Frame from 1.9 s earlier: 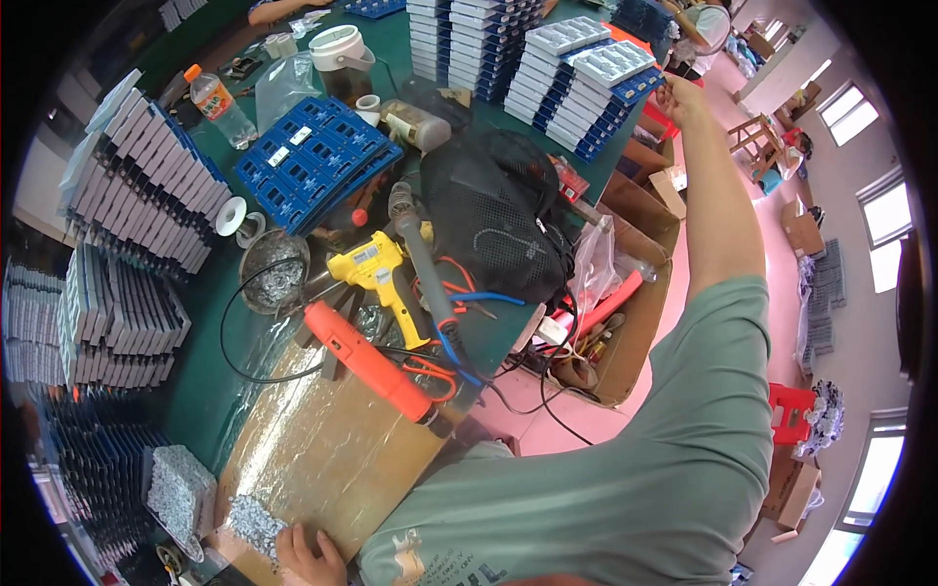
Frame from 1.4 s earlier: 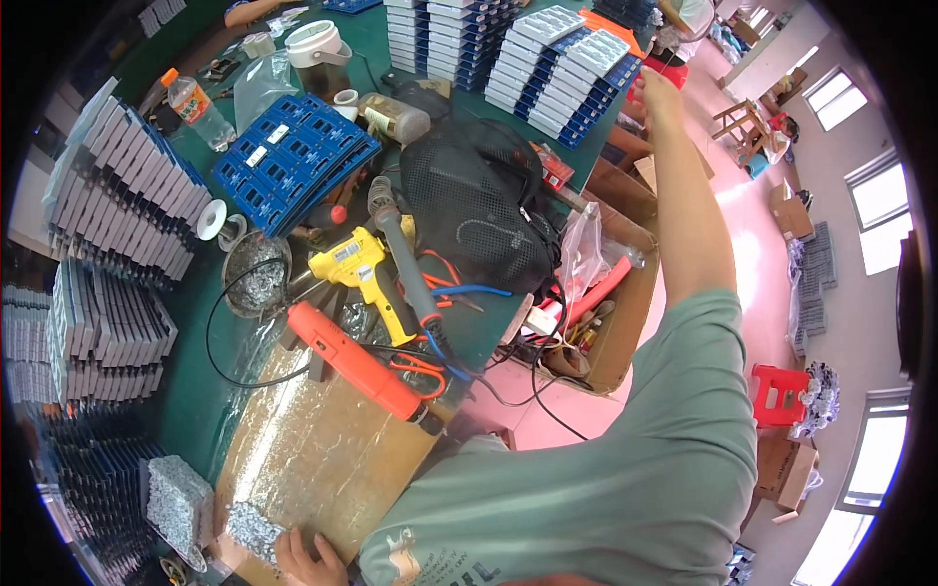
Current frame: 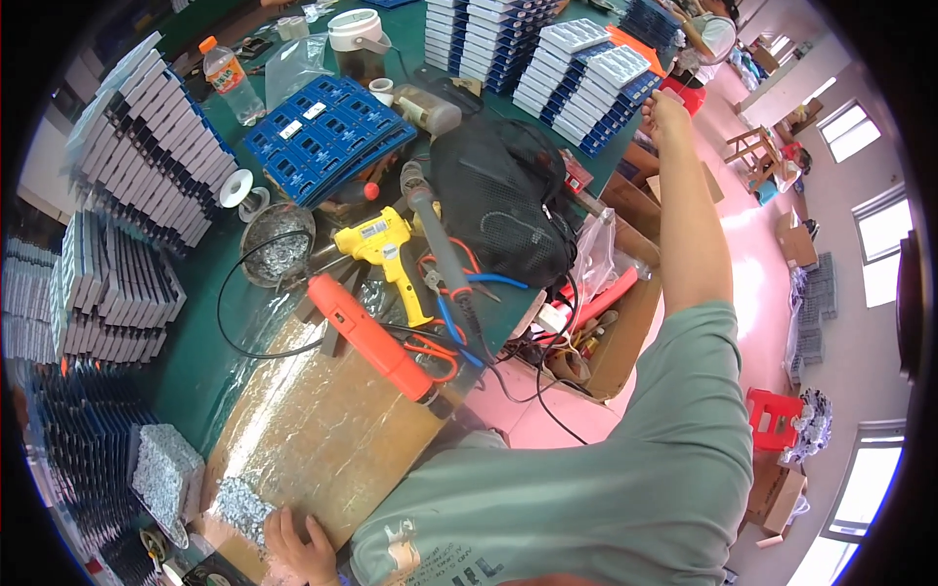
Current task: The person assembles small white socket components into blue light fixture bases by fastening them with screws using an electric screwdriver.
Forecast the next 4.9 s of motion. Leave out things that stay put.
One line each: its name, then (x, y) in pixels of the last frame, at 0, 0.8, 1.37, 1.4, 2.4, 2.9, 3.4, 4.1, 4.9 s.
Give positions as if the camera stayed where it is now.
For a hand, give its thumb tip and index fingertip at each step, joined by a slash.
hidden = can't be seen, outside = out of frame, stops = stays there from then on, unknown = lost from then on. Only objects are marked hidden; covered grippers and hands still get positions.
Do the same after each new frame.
right hand: (648, 92)/(645, 97) (645, 93)/(642, 89) (642, 96)/(637, 93) (643, 97)/(637, 93) (645, 85)/(644, 94) (647, 84)/(645, 86) (651, 89)/(651, 90) (646, 89)/(646, 95) (664, 55)/(652, 61)

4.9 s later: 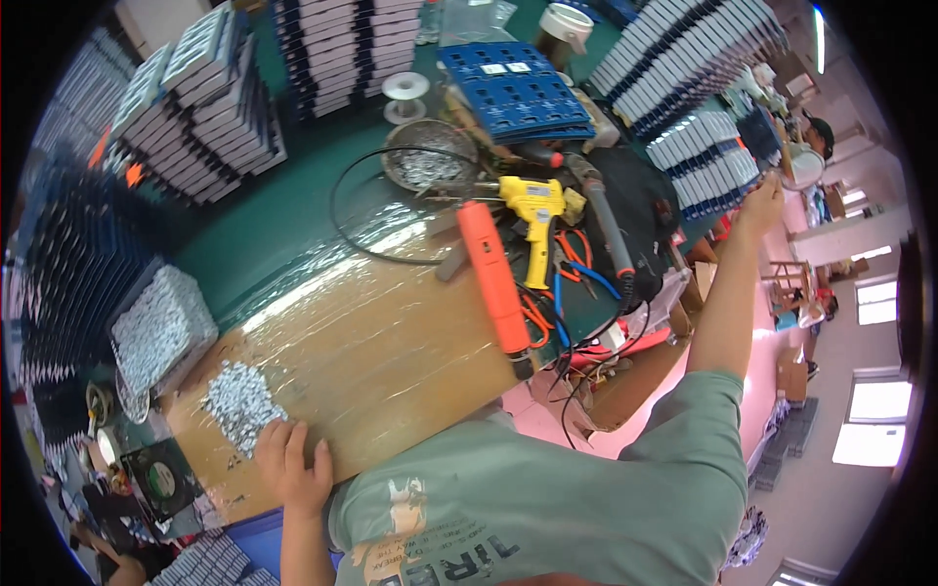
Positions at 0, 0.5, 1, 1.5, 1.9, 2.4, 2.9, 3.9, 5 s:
orange electric screwdriver: (492, 278) (492, 278) (492, 278) (492, 278) (492, 278) (492, 278) (492, 278) (499, 269) (402, 280)
blue panel with eight white sockets: hidden hidden outside outside outside (362, 378) (349, 388) (341, 388) (341, 388)
left hand: (318, 445)/(302, 428) (331, 451)/(308, 436) (338, 467)/(314, 453) (336, 469)/(319, 457) (337, 466)/(318, 455) (329, 453)/(305, 437) (365, 460)/(341, 440) (320, 453)/(302, 437) (279, 456)/(271, 448)
right hand: (774, 175)/(762, 174) outside outside outside unknown

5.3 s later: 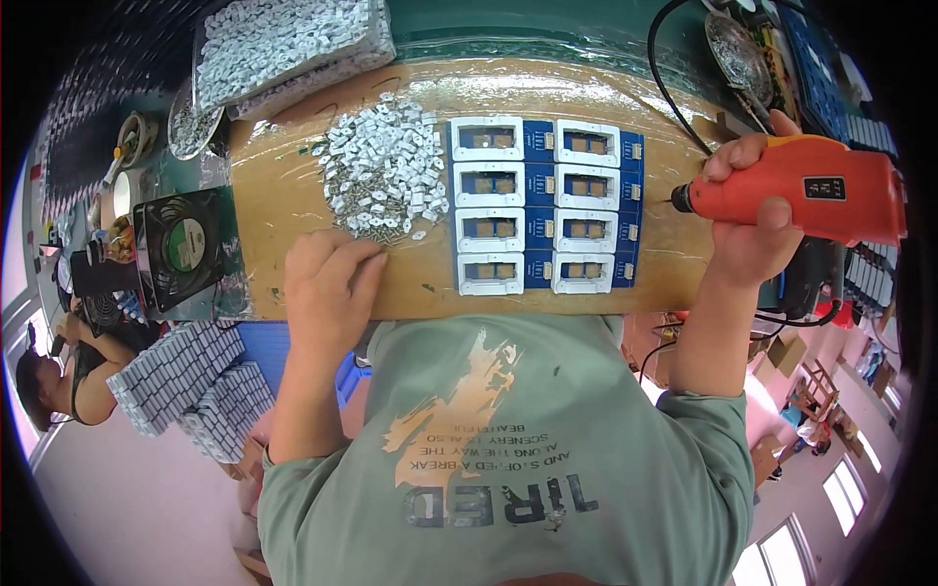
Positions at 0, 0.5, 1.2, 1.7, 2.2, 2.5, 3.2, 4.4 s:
orange electric screwdriver: (799, 190) (810, 201) (800, 207) (803, 212) (800, 216) (803, 221) (834, 224) hidden
left hand: (375, 260)/(372, 251) (395, 251)/(390, 242) (393, 245)/(389, 241) (397, 245)/(392, 239) (408, 250)/(405, 241) (410, 243)/(409, 236) (419, 229)/(423, 218) (588, 138)/(580, 129)
right hand: (780, 216)/(769, 108) (797, 222)/(779, 119) (786, 234)/(777, 121) (794, 235)/(783, 127) (790, 243)/(780, 126) (787, 249)/(780, 128) (851, 298)/(815, 139) (793, 137)/outside

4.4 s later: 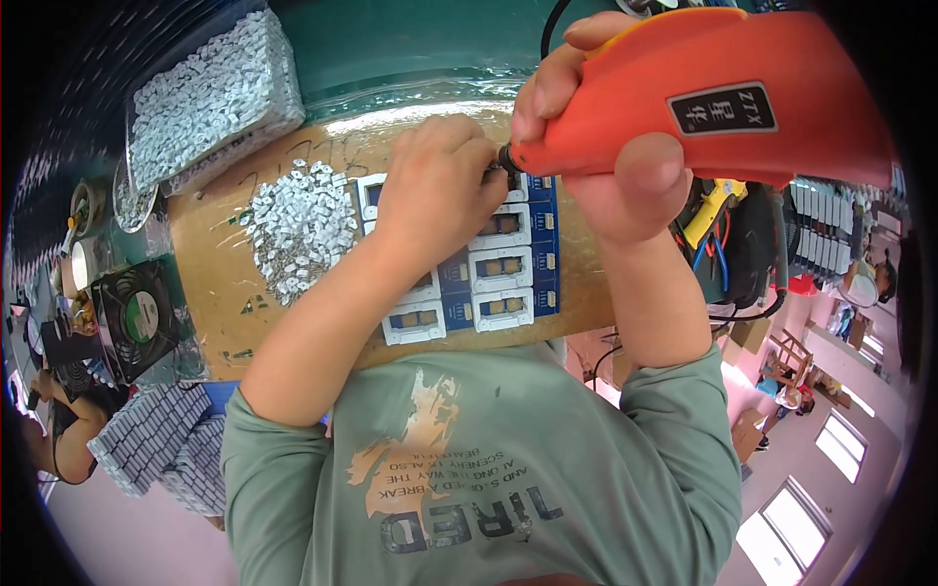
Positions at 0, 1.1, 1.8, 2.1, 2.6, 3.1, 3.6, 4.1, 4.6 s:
orange electric screwdriver: (703, 105) (736, 199) (730, 198) (728, 197) (727, 196) (728, 195) (730, 196) (735, 209) (760, 231)
left hand: (497, 174)/(488, 166) (329, 240)/(323, 232) (347, 307)/(349, 292) (333, 300)/(330, 292) (334, 299)/(332, 293) (338, 298)/(334, 291) (350, 310)/(353, 298) (350, 308)/(350, 298) (475, 223)/(477, 211)
right hand: (674, 168)/(550, 20) (750, 233)/(700, 116) (749, 229)/(696, 117) (754, 228)/(700, 118) (758, 226)/(698, 115) (753, 224)/(698, 114) (757, 229)/(699, 117) (740, 246)/(690, 120) (793, 324)/(730, 122)

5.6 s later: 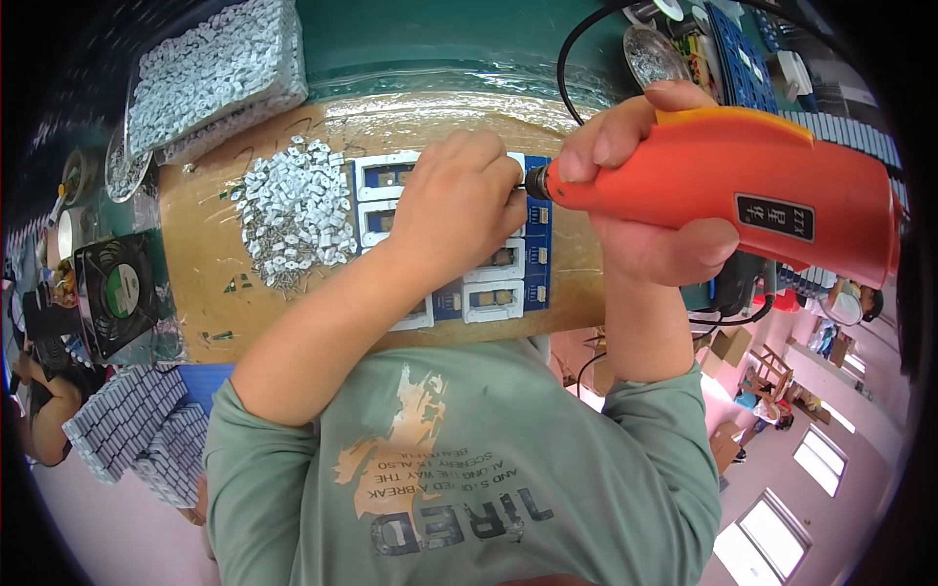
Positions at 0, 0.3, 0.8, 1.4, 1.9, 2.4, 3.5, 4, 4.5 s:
orange electric screwdriver: (733, 188) (713, 177) (725, 184) (721, 185) (698, 186) (732, 200) (718, 206) stops
left hand: (518, 199)/(507, 187) (514, 199)/(507, 187) (513, 199)/(504, 186) (514, 198)/(506, 190) (516, 200)/(507, 189) (333, 220)/(326, 207) (328, 283)/(329, 271) (334, 263)/(335, 246) (321, 281)/(321, 278)
right hand: (743, 268)/(636, 69) (731, 243)/(611, 66) (761, 288)/(652, 80) (754, 284)/(646, 90) (663, 259)/(585, 81) (747, 225)/(705, 124) (755, 269)/(708, 137) (749, 257)/(705, 131) (743, 238)/(700, 125)

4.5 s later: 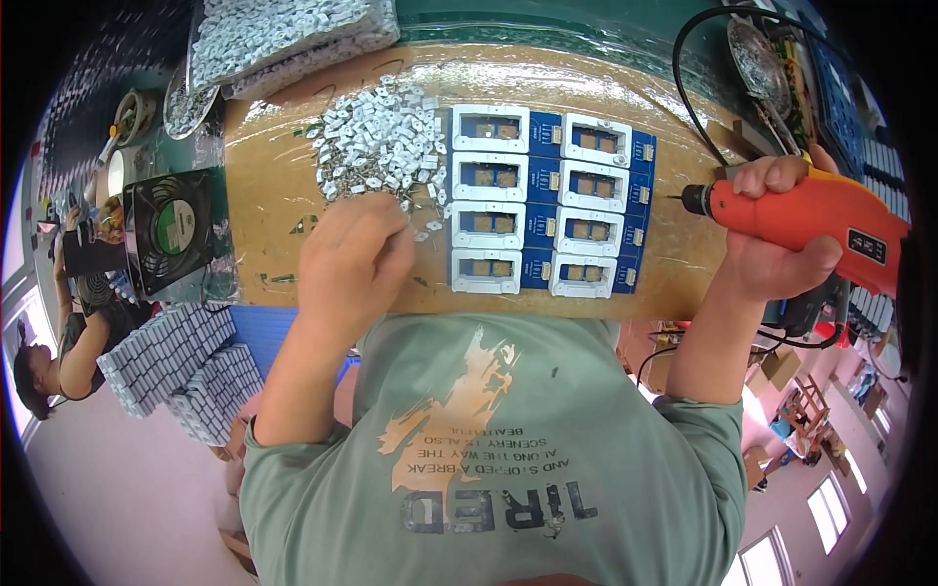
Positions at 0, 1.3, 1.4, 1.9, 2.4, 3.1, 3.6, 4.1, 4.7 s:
orange electric screwdriver: (818, 220) (810, 225) (811, 224) (811, 223) (809, 223) (820, 242) (838, 255) (827, 169) (813, 166)
left hand: (401, 231)/(402, 227) (409, 266)/(404, 252) (382, 254)/(378, 243) (382, 249)/(380, 239) (393, 262)/(390, 254) (392, 257)/(391, 242) (508, 186)/(511, 168) (566, 161)/(570, 140) (577, 161)/(572, 143)
right hand: (837, 261)/(803, 135) (844, 289)/(813, 150) (845, 290)/(815, 153) (845, 286)/(815, 151) (843, 265)/(807, 140) (834, 286)/(805, 152) (866, 372)/(851, 162) (875, 292)/(738, 16) (792, 255)/(647, 19)

